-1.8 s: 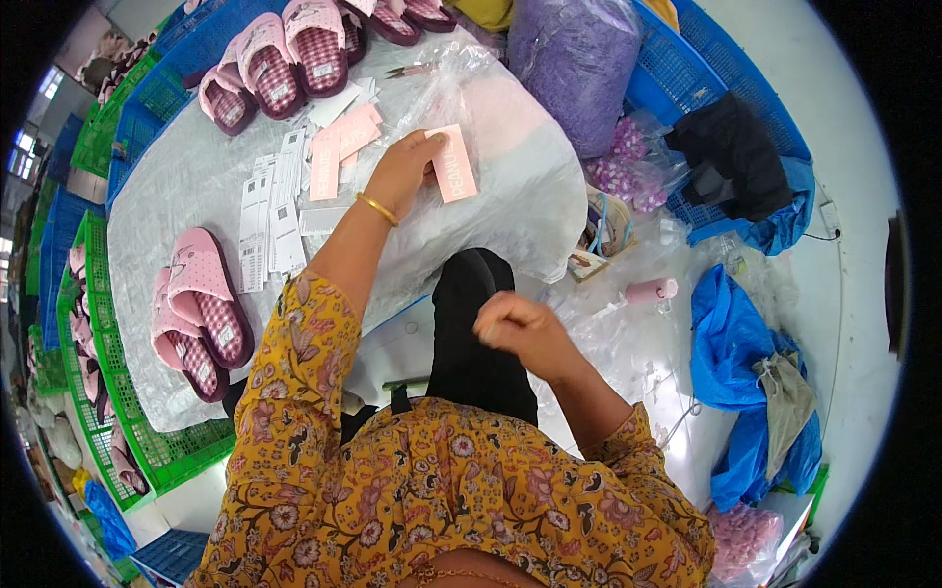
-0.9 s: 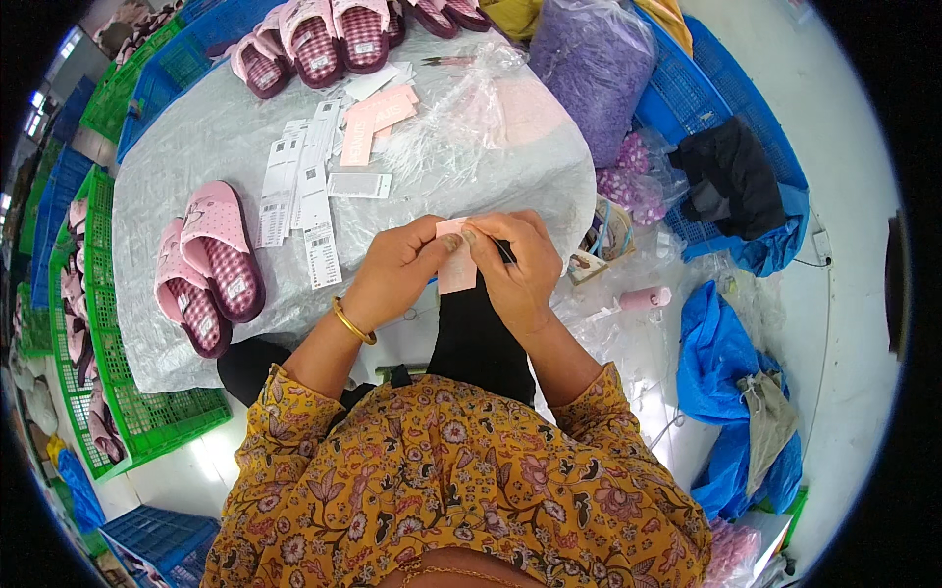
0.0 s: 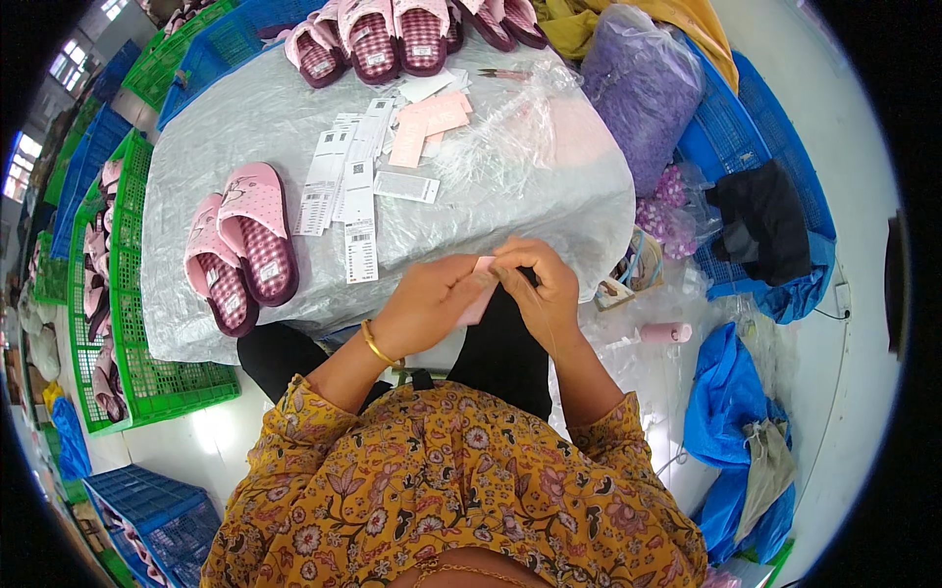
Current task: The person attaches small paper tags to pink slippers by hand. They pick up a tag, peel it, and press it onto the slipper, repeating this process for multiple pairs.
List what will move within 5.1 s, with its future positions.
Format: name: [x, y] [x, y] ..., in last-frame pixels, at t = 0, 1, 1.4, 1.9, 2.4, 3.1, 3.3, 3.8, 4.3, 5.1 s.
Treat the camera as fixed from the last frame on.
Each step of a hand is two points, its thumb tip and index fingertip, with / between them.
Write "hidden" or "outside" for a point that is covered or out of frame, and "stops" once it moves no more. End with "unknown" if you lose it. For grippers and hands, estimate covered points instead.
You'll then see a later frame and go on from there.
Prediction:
pink paper tag: [478, 291] [429, 298] [409, 301] hidden hidden hidden hidden hidden hidden hidden
long white barcode tag: [359, 223] [359, 223] [358, 223] [377, 278] [361, 294] [373, 321] [370, 311] [383, 297] [387, 318] [434, 313]
thin plastic tag fastener: [493, 265] [425, 303] [418, 294] [389, 268] [373, 296] [389, 289] [393, 280] [392, 295] [393, 315] [448, 287]
left hand: [479, 273]/[484, 277] [416, 306]/[411, 302] [361, 285]/[362, 262] [359, 337]/[342, 306] [364, 314]/[367, 304] [375, 303]/[376, 295] [370, 294]/[369, 291] [375, 301]/[369, 298] [386, 308]/[387, 310] [408, 191]/[414, 171]
right hand: [495, 270]/[501, 264] [432, 314]/[431, 304] [426, 297]/[427, 289] [386, 270]/[391, 268] [382, 296]/[378, 287] [391, 289]/[393, 281] [395, 286]/[399, 273] [398, 296]/[398, 273] [397, 319]/[400, 308] [449, 289]/[452, 285]

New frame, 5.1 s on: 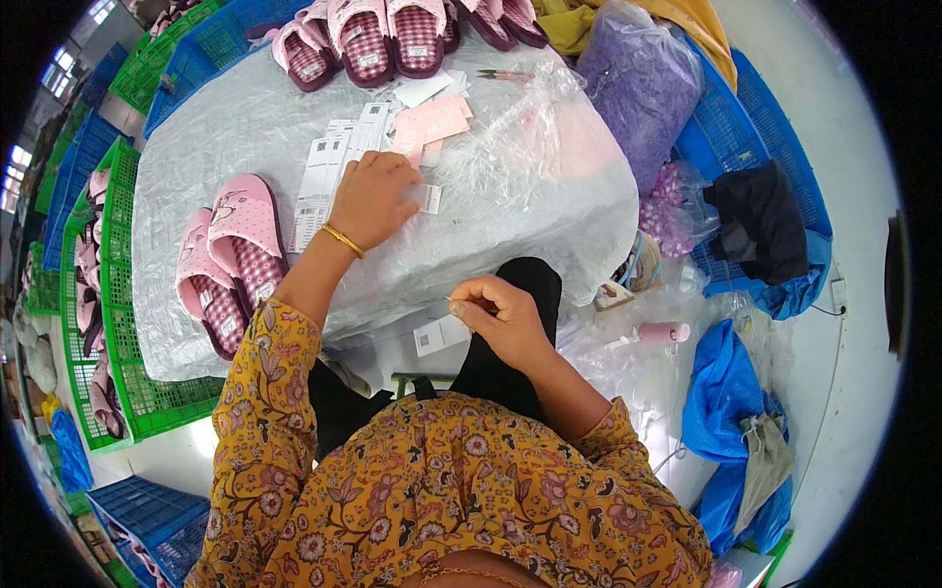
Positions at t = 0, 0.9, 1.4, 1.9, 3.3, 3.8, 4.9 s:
long white barcode tag: [440, 334] [423, 312] [420, 313] [425, 313] [453, 316] [457, 330] [455, 330]
small white label: hidden hidden hidden hidden hidden [367, 111] [365, 141]
thin plastic tag fastener: [452, 304] [419, 236] [411, 236] [414, 237] [439, 287] [435, 300] [432, 291]
left hand: [407, 202]/[412, 181] [371, 206]/[366, 202] [382, 233]/[375, 231] [382, 236]/[378, 235] [366, 131]/[360, 128] [361, 99]/[348, 97] [358, 151]/[356, 146]
right hand: [454, 307]/[457, 302] [420, 246]/[430, 211] [415, 242]/[422, 210] [418, 245]/[421, 218] [440, 291]/[437, 282] [437, 304]/[434, 296] [434, 294]/[433, 289]

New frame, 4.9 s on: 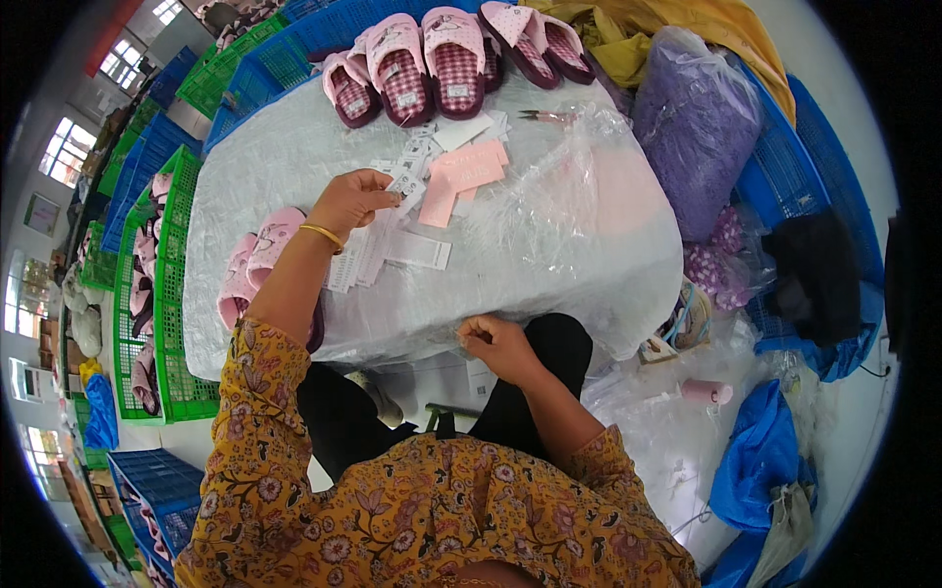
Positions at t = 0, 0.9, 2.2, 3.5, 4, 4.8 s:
pair of pink slippers: [258, 265] [258, 265] [258, 265] [258, 265] [258, 265] [275, 290]
long white barcode tag: [480, 378] [469, 378] [447, 376] [434, 358] [320, 411] [340, 370]
small white label: [403, 184] [389, 226] [413, 276] [420, 361] [318, 407] [327, 376]
thin plastic tag fastener: [462, 337] [460, 332] [411, 287] [442, 286] [310, 379] [298, 298]
left hand: [395, 195]/[394, 189] [383, 221]/[380, 225] [399, 278]/[406, 278] [356, 210]/[368, 182] [246, 315]/[246, 301] [277, 286]/[282, 279]
right hand: [463, 341]/[463, 335] [459, 333]/[458, 322] [413, 293]/[415, 284] [439, 295]/[441, 286] [307, 380]/[303, 368] [300, 304]/[299, 283]

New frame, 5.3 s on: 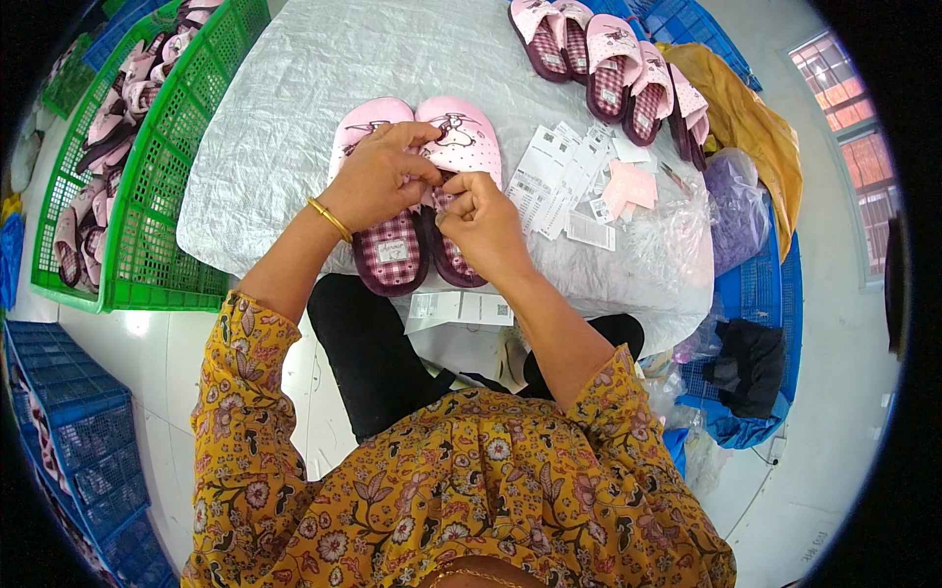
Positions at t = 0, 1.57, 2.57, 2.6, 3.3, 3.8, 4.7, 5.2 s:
pink paper tag: hidden [429, 300] hidden hidden [425, 301] [440, 249] [415, 242] [432, 249]
long white barcode tag: [464, 309] [489, 326] hidden hidden hidden [506, 271] [498, 262] [497, 261]
small white label: [427, 309] hidden hidden hidden hidden [434, 274] [428, 269] hidden
thin plastic tag fastener: [440, 206] [424, 202] hidden hidden [464, 301] [457, 269] [444, 209] [449, 205]
left hand: [420, 183]/[437, 177] [387, 188]/[396, 178] [396, 197]/[405, 185] [397, 197]/[405, 186] [389, 164]/[393, 156] [398, 179]/[399, 172] [431, 188]/[430, 192] [440, 206]/[441, 207]
right hand: [443, 219]/[449, 194] [425, 206]/[427, 199] [425, 205]/[433, 185] [425, 205]/[434, 184] [468, 325]/[470, 293] [492, 243]/[491, 231] [462, 216]/[456, 199] [464, 212]/[468, 197]

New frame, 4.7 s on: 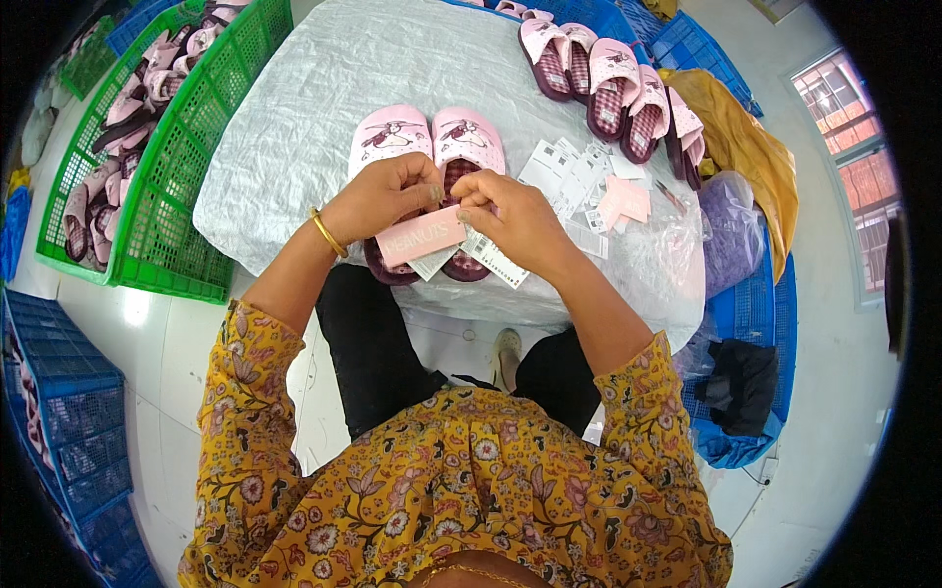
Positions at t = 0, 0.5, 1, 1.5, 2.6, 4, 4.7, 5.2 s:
pair of pink slippers: [428, 176] [428, 176] [428, 176] [428, 176] [428, 176] [428, 186] [440, 26] hidden
left hand: [438, 188]/[437, 192] [445, 206]/[446, 208] [448, 208]/[449, 205] [449, 206]/[448, 203] [448, 205]/[444, 199] [347, 175]/[342, 172] [325, 195]/[322, 188] [318, 205]/[317, 196]
right hand: [465, 215]/[460, 199] [468, 211]/[472, 197] [464, 201]/[471, 179] [462, 202]/[468, 179] [465, 204]/[467, 180] [454, 190]/[457, 161] [480, 2]/outside [623, 84]/[648, 81]

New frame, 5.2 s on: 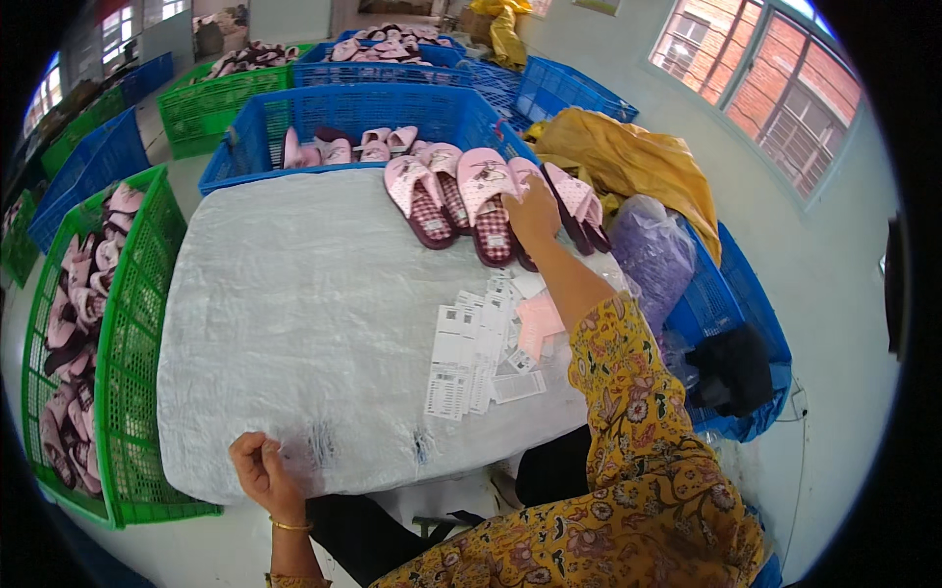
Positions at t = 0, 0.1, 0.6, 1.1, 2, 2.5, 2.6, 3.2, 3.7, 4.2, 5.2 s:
pair of pink slippers: [500, 203] [505, 206] [501, 205] [345, 409] [359, 415] stops
pink paper tag: [534, 336] [534, 336] [534, 336] [534, 336] [528, 324] [548, 315] [540, 365] [611, 335] [632, 350] [496, 418] [484, 444]
left hand: [267, 447]/[263, 440] [266, 447]/[263, 441] [263, 440]/[257, 430] [259, 424]/[251, 395] [231, 415]/[233, 403] [396, 399]/[389, 375] [467, 394]/[462, 376] [585, 321]/[580, 320] [614, 342]/[611, 344] [465, 424]/[468, 426] [467, 457]/[465, 451]
right hand: [501, 195]/[525, 177] [515, 214]/[546, 194] [506, 198]/[515, 177] [352, 399]/[353, 362] [528, 308]/[528, 295] [559, 298]/[554, 297] [552, 339]/[545, 339] [577, 413]/[578, 399] [573, 408]/[577, 398] [532, 377]/[535, 363] [442, 421]/[430, 406]

